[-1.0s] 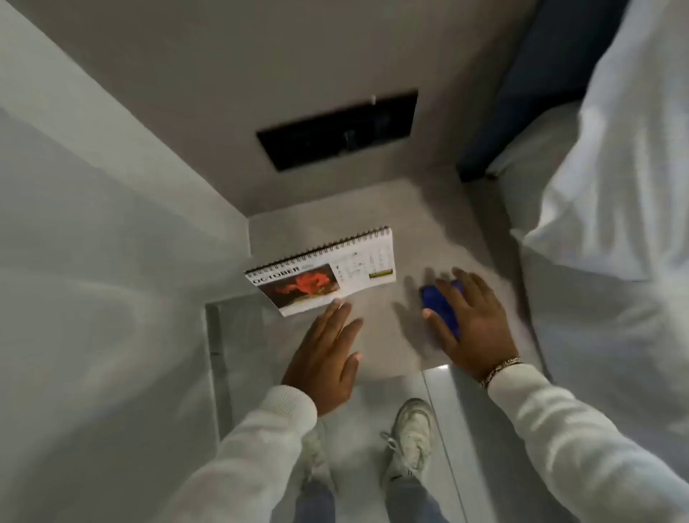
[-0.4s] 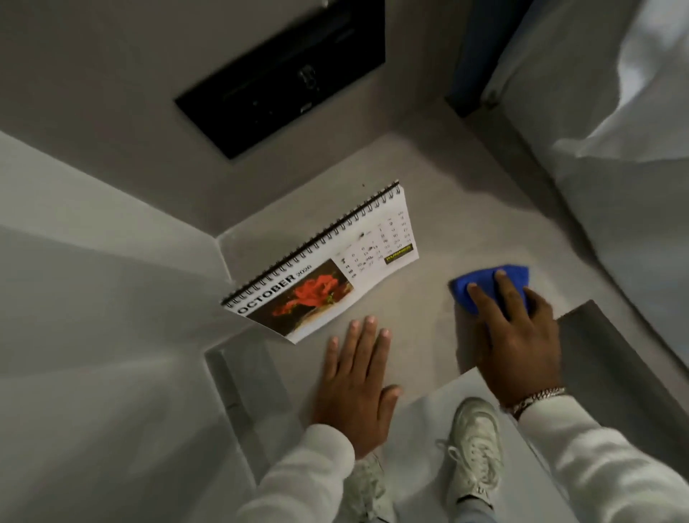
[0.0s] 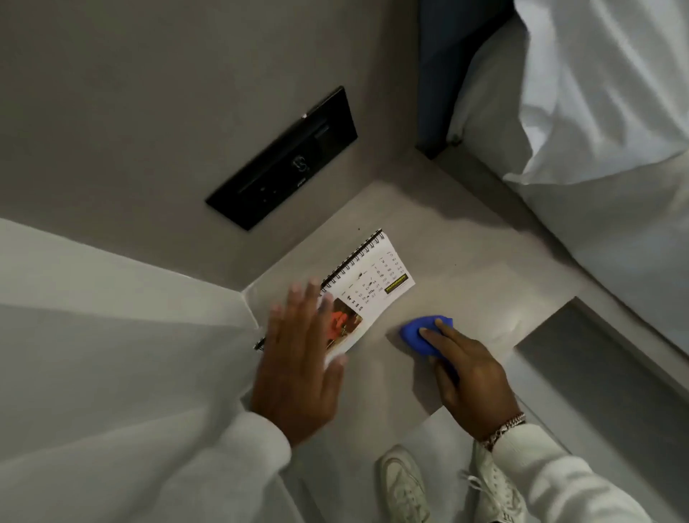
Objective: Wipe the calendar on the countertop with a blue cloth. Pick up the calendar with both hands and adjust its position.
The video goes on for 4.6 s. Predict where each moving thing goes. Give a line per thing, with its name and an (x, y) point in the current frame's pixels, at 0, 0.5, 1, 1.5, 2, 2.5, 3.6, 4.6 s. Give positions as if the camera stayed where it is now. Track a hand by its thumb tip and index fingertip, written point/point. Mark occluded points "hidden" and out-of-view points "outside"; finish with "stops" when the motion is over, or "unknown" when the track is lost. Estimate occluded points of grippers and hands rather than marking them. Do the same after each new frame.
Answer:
spiral desk calendar: (344, 301) (344, 296) (344, 295) (344, 293) (345, 294) (343, 295) (344, 296) (323, 274)
blue cloth: (428, 338) (387, 301) (389, 286) (367, 304) (336, 337) (341, 332) (479, 264) (474, 299)
left hand: (341, 353)/(325, 295) (344, 333)/(342, 263) (343, 333)/(343, 262) (345, 336)/(344, 263) (347, 340)/(345, 263) (346, 340)/(344, 263) (344, 315)/(329, 263) (242, 301)/(252, 292)
right hand: (439, 369)/(426, 336) (380, 307)/(396, 285) (380, 288)/(402, 268) (355, 311)/(374, 283) (316, 351)/(336, 320) (323, 348)/(341, 317) (487, 294)/(469, 265) (379, 248)/(362, 214)

